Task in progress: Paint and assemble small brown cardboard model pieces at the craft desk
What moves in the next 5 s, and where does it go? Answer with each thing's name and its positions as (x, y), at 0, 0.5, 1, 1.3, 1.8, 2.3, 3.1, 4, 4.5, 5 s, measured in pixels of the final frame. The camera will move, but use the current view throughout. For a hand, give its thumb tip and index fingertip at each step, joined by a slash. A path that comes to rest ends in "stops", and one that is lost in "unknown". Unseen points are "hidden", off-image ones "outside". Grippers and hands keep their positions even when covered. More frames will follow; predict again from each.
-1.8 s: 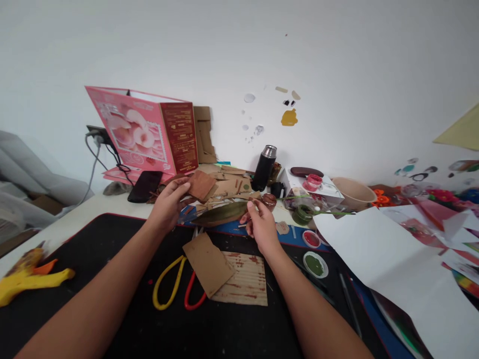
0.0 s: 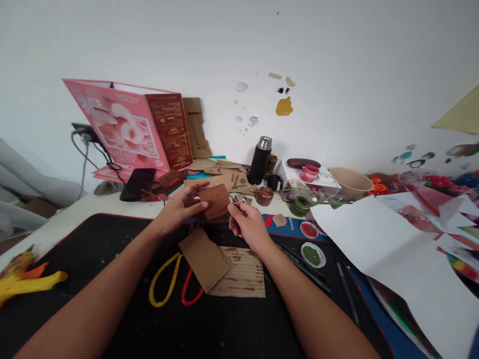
brown curved cardboard canopy: (216, 200) (216, 203) (210, 195) (219, 201) (221, 203) (222, 203) (225, 203) (226, 205) (228, 200) (230, 204)
green-painted cardboard boat hull: (216, 219) (214, 221) (215, 214) (218, 215) (221, 218) (221, 217) (223, 217) (212, 210) (212, 203) (217, 205)
left hand: (210, 203)/(210, 183) (210, 205)/(211, 184) (206, 197)/(204, 180) (215, 206)/(216, 189) (217, 207)/(220, 191) (216, 206)/(220, 190) (218, 210)/(223, 192) (208, 220)/(216, 192) stops
right hand: (227, 203)/(227, 212) (227, 203)/(228, 212) (236, 196)/(232, 204) (243, 193)/(237, 201) (242, 194)/(235, 202) (239, 196)/(234, 203) (240, 197)/(238, 206) (231, 203)/(235, 213) (232, 201)/(236, 212) (242, 194)/(242, 195)

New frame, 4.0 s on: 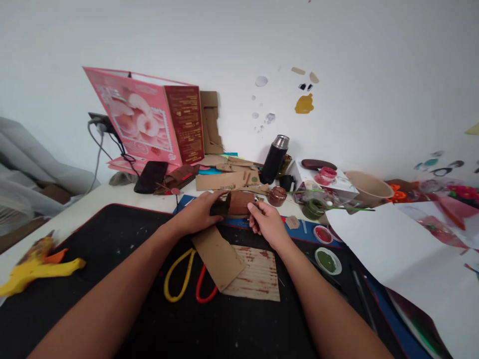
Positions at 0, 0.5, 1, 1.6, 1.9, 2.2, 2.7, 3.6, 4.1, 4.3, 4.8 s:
green-painted cardboard boat hull: (226, 208) (227, 201) (231, 204) (231, 206) (231, 206) (231, 205) (230, 206) (238, 214) stops
right hand: (247, 203)/(249, 212) (249, 201)/(251, 211) (260, 194)/(257, 195) (252, 202)/(252, 198) (252, 202)/(252, 197) (252, 202)/(250, 196) (253, 201)/(250, 194) (262, 195)/(261, 187) (257, 200)/(255, 193) stops

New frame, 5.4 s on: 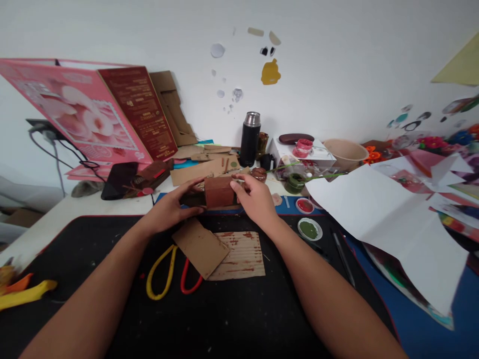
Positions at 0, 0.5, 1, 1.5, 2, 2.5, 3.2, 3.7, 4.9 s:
brown curved cardboard canopy: (219, 191) (207, 179) (214, 186) (217, 187) (214, 186) (216, 189) (214, 186) (220, 190) (211, 181)
green-painted cardboard boat hull: (217, 208) (213, 195) (215, 201) (216, 205) (212, 200) (214, 203) (211, 201) (205, 193) (209, 193)
left hand: (206, 209)/(205, 178) (199, 202)/(195, 170) (200, 204)/(197, 174) (204, 207)/(201, 175) (203, 202)/(198, 171) (202, 205)/(199, 173) (199, 202)/(197, 172) (196, 203)/(204, 176) (196, 198)/(196, 174)
right hand: (232, 182)/(231, 177) (250, 167)/(245, 166) (232, 177)/(232, 183) (227, 187)/(230, 189) (224, 195)/(230, 201) (225, 198)/(232, 206) (225, 192)/(228, 197) (226, 188)/(226, 178) (235, 178)/(232, 177)

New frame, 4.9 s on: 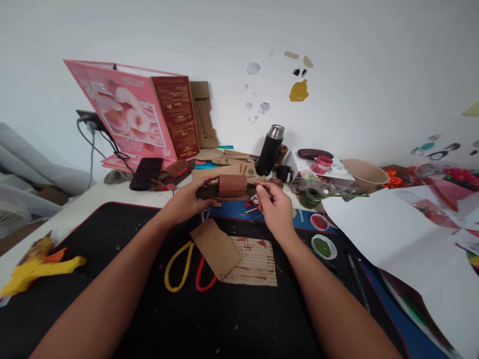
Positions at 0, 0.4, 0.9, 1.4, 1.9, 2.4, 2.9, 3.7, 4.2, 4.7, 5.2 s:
brown curved cardboard canopy: (233, 185) (226, 191) (231, 200) (236, 204) (241, 207) (237, 211) (235, 212) (221, 204) stops
green-painted cardboard boat hull: (230, 196) (229, 205) (228, 214) (230, 216) (229, 219) (232, 225) (233, 226) (220, 218) stops
left hand: (218, 200)/(219, 177) (218, 207)/(218, 179) (219, 210)/(221, 185) (219, 214)/(226, 187) (216, 218)/(226, 194) (218, 210)/(222, 206) (222, 212)/(224, 210) (216, 206)/(217, 205) (218, 209)/(219, 208) (218, 208)/(220, 207) (220, 207)/(223, 205)
right hand: (258, 186)/(253, 184) (263, 184)/(256, 183) (249, 203)/(248, 200) (248, 208)/(248, 203) (249, 211)/(248, 211) (247, 214)/(244, 209) (247, 214)/(244, 210) (232, 213)/(238, 218) (232, 213)/(240, 223) (232, 214)/(241, 224) (233, 217)/(238, 222)

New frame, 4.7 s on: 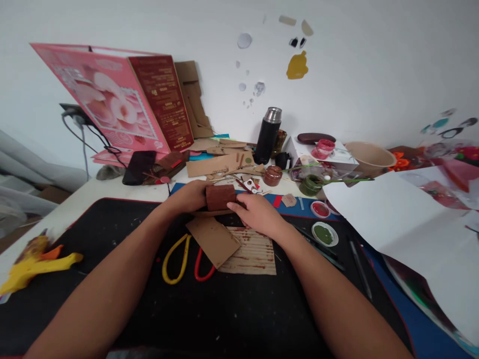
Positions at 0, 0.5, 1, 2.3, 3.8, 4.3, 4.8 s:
brown curved cardboard canopy: (221, 196) (219, 196) (219, 194) (217, 195) (216, 191) (216, 192) (199, 171)
green-painted cardboard boat hull: (218, 211) (216, 212) (216, 210) (215, 210) (214, 208) (213, 207) (210, 182)
right hand: (228, 204)/(239, 214) (230, 207)/(236, 212) (229, 209)/(234, 211) (227, 206)/(233, 210) (228, 205)/(230, 206) (230, 200)/(230, 200) (253, 173)/(252, 189)

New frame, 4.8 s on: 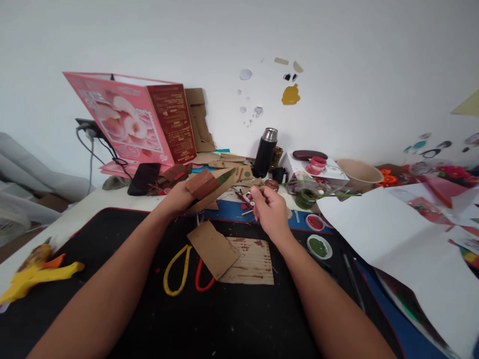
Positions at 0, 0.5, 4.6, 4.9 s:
brown curved cardboard canopy: (201, 183) (184, 171) (201, 190) (201, 194)
green-painted cardboard boat hull: (211, 193) (196, 177) (218, 186) (222, 188)
red-handled paintbrush: (243, 198) (236, 196) (257, 225) (249, 226)
left hand: (211, 184)/(210, 180) (193, 171)/(192, 166) (210, 191)/(208, 181) (209, 194)/(209, 185)
right hand: (251, 187)/(250, 201) (241, 190)/(240, 205) (257, 188)/(253, 213) (245, 195)/(244, 220)

